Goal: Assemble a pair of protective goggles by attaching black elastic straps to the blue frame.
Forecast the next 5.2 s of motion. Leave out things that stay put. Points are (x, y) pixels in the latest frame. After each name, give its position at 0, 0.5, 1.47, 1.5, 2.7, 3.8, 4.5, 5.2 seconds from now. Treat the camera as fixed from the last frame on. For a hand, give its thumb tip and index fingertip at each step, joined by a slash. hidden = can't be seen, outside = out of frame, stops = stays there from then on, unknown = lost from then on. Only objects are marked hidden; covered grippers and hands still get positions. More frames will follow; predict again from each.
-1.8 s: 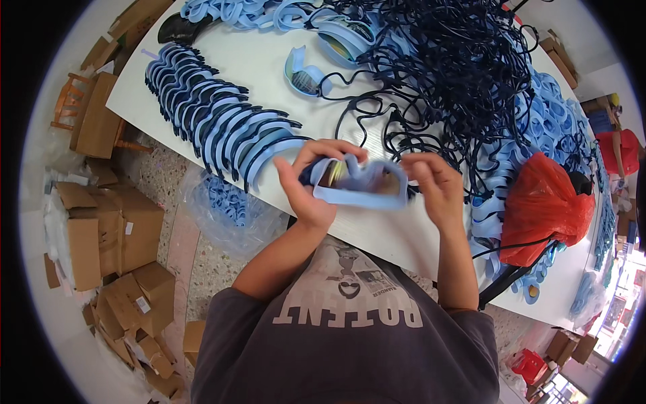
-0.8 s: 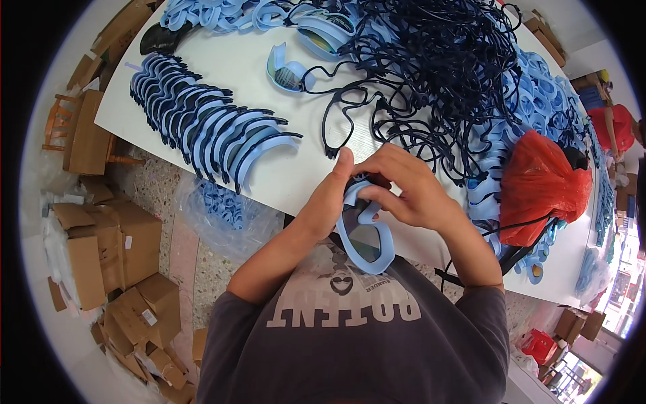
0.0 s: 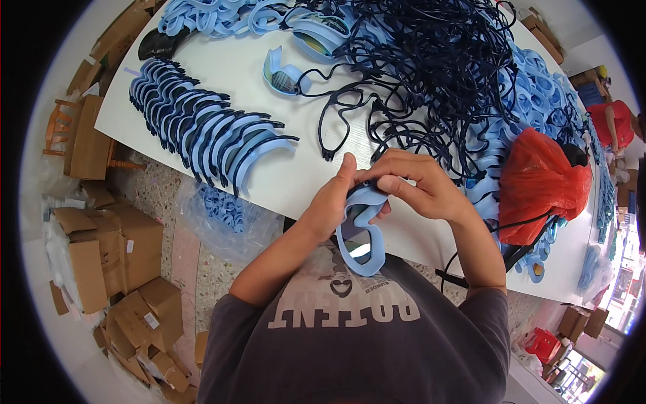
blue goggles with dark rim: (361, 229) (358, 226) (312, 172) (314, 174) (334, 214) (350, 201) (293, 195) (279, 168)
stack of assembled blue goggles: (233, 144) (233, 144) (233, 144) (233, 144) (233, 144) (233, 144) (233, 144) (219, 151)
left hand: (341, 151)/(388, 185) (334, 142)/(378, 178) (243, 154)/(279, 150) (251, 154)/(284, 155) (323, 181)/(354, 182) (354, 218)/(344, 169) (301, 208)/(266, 182) (266, 170)/(295, 161)
right hand: (380, 192)/(369, 179) (356, 189)/(356, 173) (363, 176)/(366, 154) (366, 174)/(369, 152) (358, 180)/(357, 165) (348, 220)/(346, 158) (298, 199)/(298, 168) (197, 141)/(192, 111)

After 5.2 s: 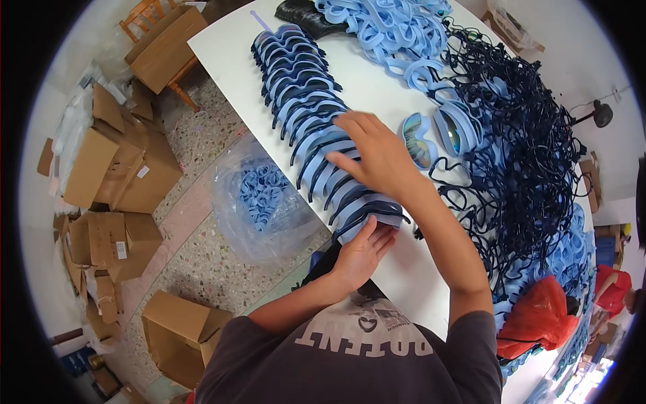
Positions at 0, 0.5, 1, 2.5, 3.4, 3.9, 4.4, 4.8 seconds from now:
blue goggles with dark rim: (369, 217) (365, 213) (345, 172) (311, 87) stops
stack of assembled blue goggles: (341, 177) (342, 179) (317, 133) (297, 58) stops
light blue goggle body with mirrored lens: (418, 142) (418, 142) (418, 142) (414, 131) (378, 228) (394, 218) (406, 219) (422, 222)
dark navy goggle rim: (454, 207) (454, 207) (454, 207) (454, 207) (454, 207) (437, 211) (455, 215) (433, 221)
left hand: (368, 218)/(388, 221) (358, 206)/(382, 212) (345, 166)/(372, 160) (323, 129)/(338, 120) (401, 225)/(402, 191) (415, 220)/(412, 188) (414, 205)/(405, 174) (422, 197)/(428, 186)
right hand: (333, 156)/(344, 124) (311, 167)/(329, 134) (288, 119)/(314, 81) (413, 161)/(421, 146) (395, 251)/(411, 236) (441, 198)/(435, 195) (468, 232)/(465, 218) (445, 238)/(446, 237)

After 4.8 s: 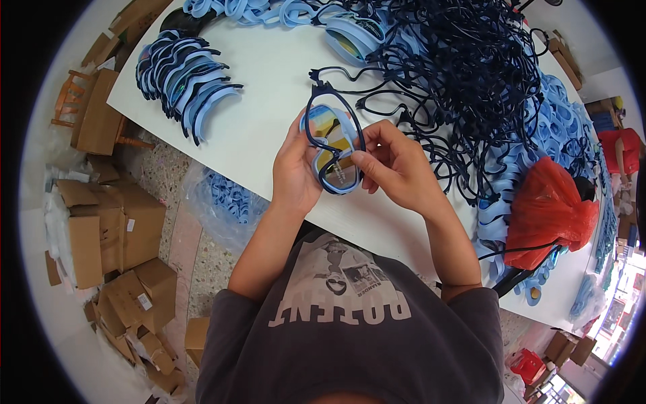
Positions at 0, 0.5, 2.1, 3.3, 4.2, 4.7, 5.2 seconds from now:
light blue goggle body with mirrored lens: (332, 147) (349, 150) (376, 183) (363, 128) (383, 182) (388, 156) (399, 139)
dark navy goggle rim: (334, 141) (349, 149) (379, 179) (361, 133) (385, 182) (388, 154) (399, 140)
left hand: (308, 122)/(323, 108) (362, 159)/(338, 111) (382, 202)/(377, 167) (324, 120)/(348, 107) (379, 213)/(371, 185) (390, 177)/(382, 155) (394, 158)/(386, 129)
right hand: (357, 154)/(364, 152) (373, 147)/(378, 155) (396, 167)/(404, 173) (409, 160)/(393, 170) (405, 189)/(415, 172) (404, 176)/(415, 152) (407, 154)/(417, 142)

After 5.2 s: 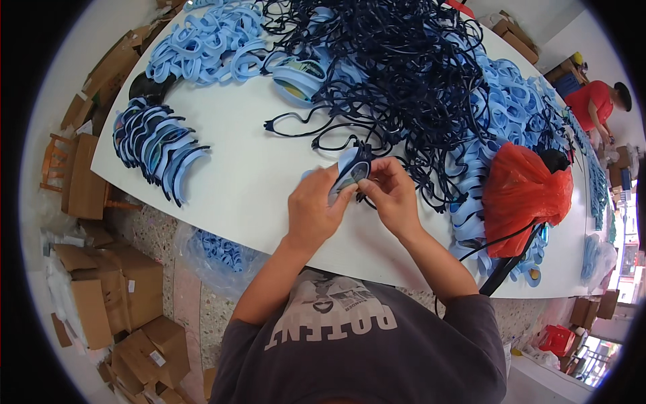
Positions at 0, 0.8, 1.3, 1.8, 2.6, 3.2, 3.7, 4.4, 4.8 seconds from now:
light blue goggle body with mirrored lens: (346, 174) (323, 190) (318, 185) (305, 183) (342, 225) (351, 233) (352, 229) (358, 222) (362, 218)
dark navy goggle rim: (350, 173) (322, 190) (316, 185) (303, 183) (342, 226) (351, 233) (352, 229) (358, 222) (362, 218)
left hand: (351, 189)/(336, 166) (334, 200)/(341, 168) (334, 190)/(325, 157) (322, 183)/(325, 167) (316, 186)/(352, 188) (361, 222)/(370, 221) (354, 223)/(363, 199) (361, 225)/(362, 196) (365, 245)/(349, 196)
right hand: (362, 183)/(369, 170) (356, 202)/(355, 182) (350, 191)/(353, 179) (340, 185)/(333, 166) (364, 236)/(345, 191) (356, 245)/(340, 200) (368, 251)/(353, 194) (368, 244)/(367, 190) (372, 236)/(369, 186)

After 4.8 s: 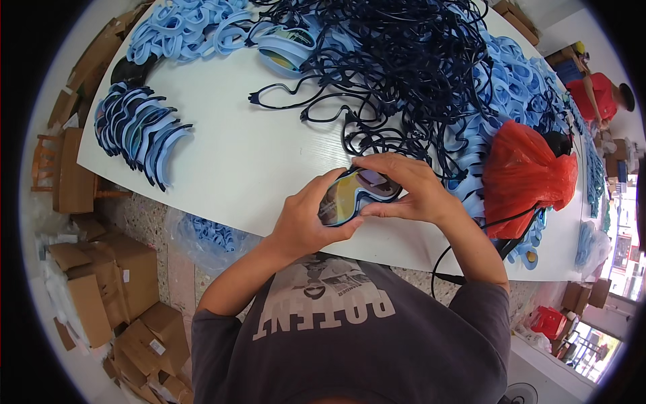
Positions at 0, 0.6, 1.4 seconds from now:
left hand: (359, 223)/(342, 170) (345, 226)/(331, 177) (352, 227)/(335, 176)
right hand: (367, 214)/(363, 160) (352, 217)/(357, 175) (350, 218)/(362, 175)

